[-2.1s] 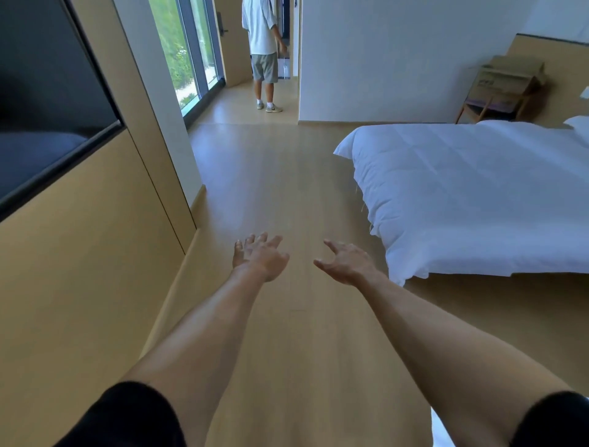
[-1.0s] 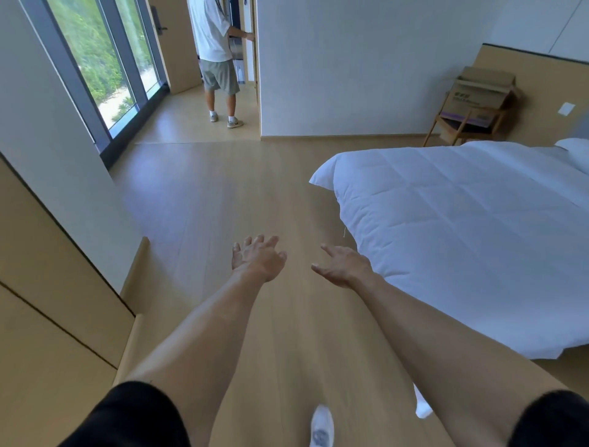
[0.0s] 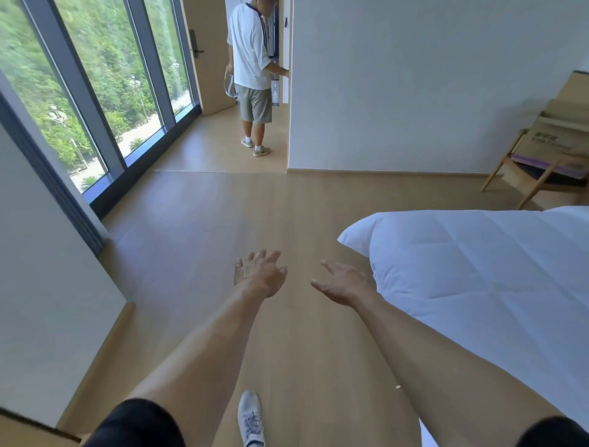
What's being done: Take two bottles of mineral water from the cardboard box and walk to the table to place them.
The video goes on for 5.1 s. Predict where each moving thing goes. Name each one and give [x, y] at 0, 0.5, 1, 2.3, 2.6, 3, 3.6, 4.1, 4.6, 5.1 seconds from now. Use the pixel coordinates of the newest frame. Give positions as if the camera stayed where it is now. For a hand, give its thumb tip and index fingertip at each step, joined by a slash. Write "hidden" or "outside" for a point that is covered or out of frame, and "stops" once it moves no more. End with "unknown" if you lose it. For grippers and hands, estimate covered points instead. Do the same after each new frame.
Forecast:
left hand: [284, 264]/[279, 251] [278, 186]/[276, 180] [282, 161]/[282, 157] [353, 117]/[356, 117] [371, 119]/[375, 119] [402, 112]/[405, 112] [463, 121]/[468, 123] [507, 119]/[514, 121] [547, 120]/[550, 121] [585, 113]/[587, 113]
right hand: [313, 278]/[324, 259] [292, 197]/[304, 190] [296, 170]/[303, 167] [358, 123]/[368, 124] [375, 124]/[385, 126] [408, 119]/[417, 121] [466, 124]/[477, 126] [506, 120]/[517, 123] [547, 121]/[558, 125] [588, 115]/outside

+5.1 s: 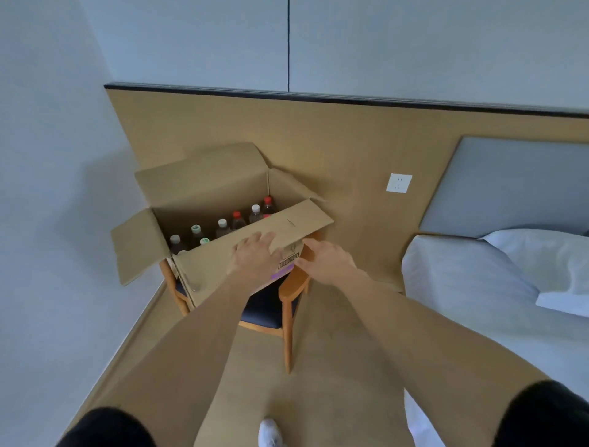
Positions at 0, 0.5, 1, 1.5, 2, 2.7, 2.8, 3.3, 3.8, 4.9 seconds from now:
white-capped water bottle with red and white label: [224, 229] [224, 229] [224, 229] [224, 229] [224, 229] [224, 229] [224, 229] [230, 233] [229, 234] [223, 185]
red-capped water bottle with red label: [238, 221] [238, 221] [238, 221] [238, 221] [238, 221] [238, 221] [238, 221] [240, 227] [240, 227] [239, 180]
left hand: [278, 248]/[273, 235] [276, 188]/[272, 181] [238, 195]/[230, 193] [222, 207]/[211, 207] [228, 217]/[217, 216] [233, 228]/[222, 220] [232, 229]/[224, 223] [230, 233]/[223, 228] [232, 234]/[224, 233] [221, 169]/[215, 175]
right hand: [297, 258]/[304, 241] [298, 187]/[305, 179] [258, 191]/[260, 183] [258, 205]/[255, 201] [255, 216]/[250, 211] [243, 223]/[234, 211] [242, 223]/[235, 213] [242, 229]/[235, 223] [240, 228]/[238, 225] [227, 158]/[222, 176]

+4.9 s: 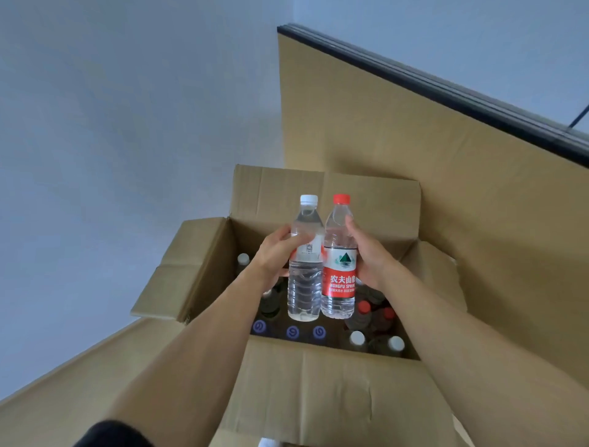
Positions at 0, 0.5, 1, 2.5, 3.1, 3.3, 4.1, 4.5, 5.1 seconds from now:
white-capped water bottle with red and white label: [306, 261] [308, 263] [265, 268] hidden hidden hidden hidden hidden hidden
red-capped water bottle with red label: [340, 259] [345, 261] [303, 259] outside hidden hidden hidden hidden hidden
left hand: [315, 236]/[310, 232] [323, 233]/[310, 236] [272, 254]/[263, 245] unknown
right hand: [341, 218]/[324, 233] [351, 214]/[327, 237] [287, 230]/[280, 241] unknown

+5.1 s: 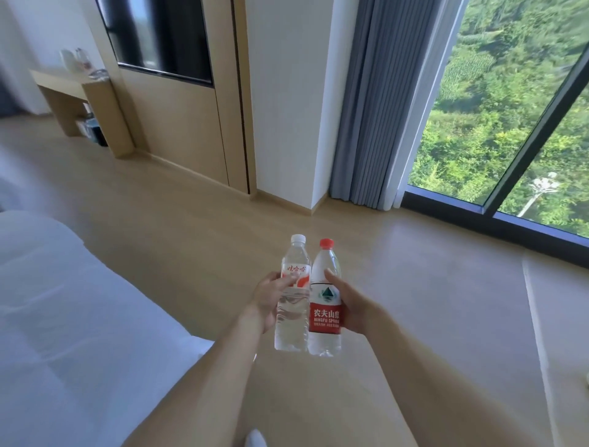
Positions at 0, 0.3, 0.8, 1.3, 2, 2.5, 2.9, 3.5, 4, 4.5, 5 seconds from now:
white-capped water bottle with red and white label: [294, 295] [279, 240] [247, 183] [211, 160] [172, 141] [144, 123] [123, 114] [97, 100] [72, 94] [60, 88] [50, 80]
red-capped water bottle with red label: [325, 300] [305, 242] [269, 184] [229, 156] [185, 136] [158, 120] [135, 110] [109, 100] [84, 91] [71, 87] [61, 79]
left hand: [300, 275]/[298, 277] [286, 230]/[283, 230] [252, 173]/[248, 176] [215, 150]/[208, 155] [173, 133]/[169, 138] [146, 115]/[142, 120] [124, 106]/[121, 113] [98, 90]/[95, 98] [72, 85]/[72, 92] [61, 80]/[60, 88] [51, 73]/[49, 79]
right hand: [319, 273]/[307, 288] [298, 223]/[291, 238] [262, 171]/[262, 184] [221, 145]/[219, 158] [177, 128]/[175, 137] [149, 111]/[149, 122] [127, 101]/[126, 112] [100, 92]/[102, 102] [75, 83]/[78, 93] [64, 80]/[66, 88] [53, 72]/[55, 80]

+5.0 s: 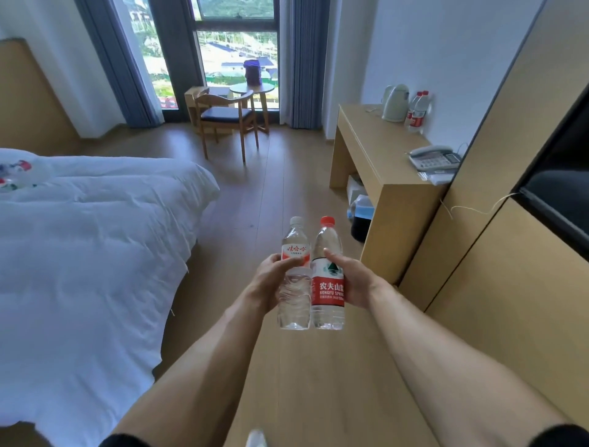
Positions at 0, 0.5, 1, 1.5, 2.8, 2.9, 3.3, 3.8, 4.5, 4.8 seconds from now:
white-capped water bottle with red and white label: [294, 276] [306, 195] [301, 162] [300, 133] [373, 106] [378, 104] [400, 106] [413, 111] stops
red-capped water bottle with red label: [328, 275] [328, 197] [318, 162] [315, 131] [381, 112] [386, 113] [406, 114] [419, 116] stops
left hand: [308, 261]/[299, 259] [316, 180]/[310, 187] [308, 149]/[304, 155] [307, 122]/[302, 129] [376, 97]/[380, 104] [381, 96]/[386, 104] [399, 104]/[407, 105] [409, 112]/[419, 109] [409, 115]/[418, 110] [417, 99]/[426, 94]
right hand: [320, 252]/[312, 266] [323, 180]/[317, 191] [315, 147]/[310, 158] [313, 120]/[307, 129] [381, 104]/[380, 112] [386, 104]/[387, 112] [404, 107]/[411, 114] [412, 116]/[425, 115] [412, 119]/[424, 118] [414, 114]/[427, 115]

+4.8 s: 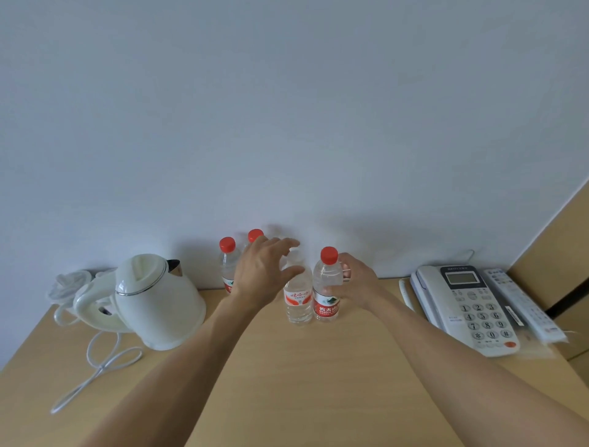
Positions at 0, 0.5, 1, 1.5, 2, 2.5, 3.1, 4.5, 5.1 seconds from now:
white-capped water bottle with red and white label: [298, 291] [297, 289] [290, 269] stops
red-capped water bottle with red label: [327, 285] [326, 285] [327, 284] [327, 285] [323, 277] [316, 263] stops
left hand: [302, 265]/[295, 240] [301, 261]/[294, 238] [293, 242]/[285, 220] [291, 239]/[284, 218] [288, 241]/[283, 221] [287, 239]/[283, 219] [290, 235]/[283, 217] [284, 237]/[277, 218] [255, 242]/[256, 229]
right hand: [320, 289]/[328, 264] [319, 288]/[328, 263] [319, 289]/[328, 263] [319, 287]/[331, 262] [322, 275]/[330, 257] [313, 258]/[325, 247] [312, 257]/[324, 242] [311, 255]/[323, 239] [315, 251]/[320, 240]

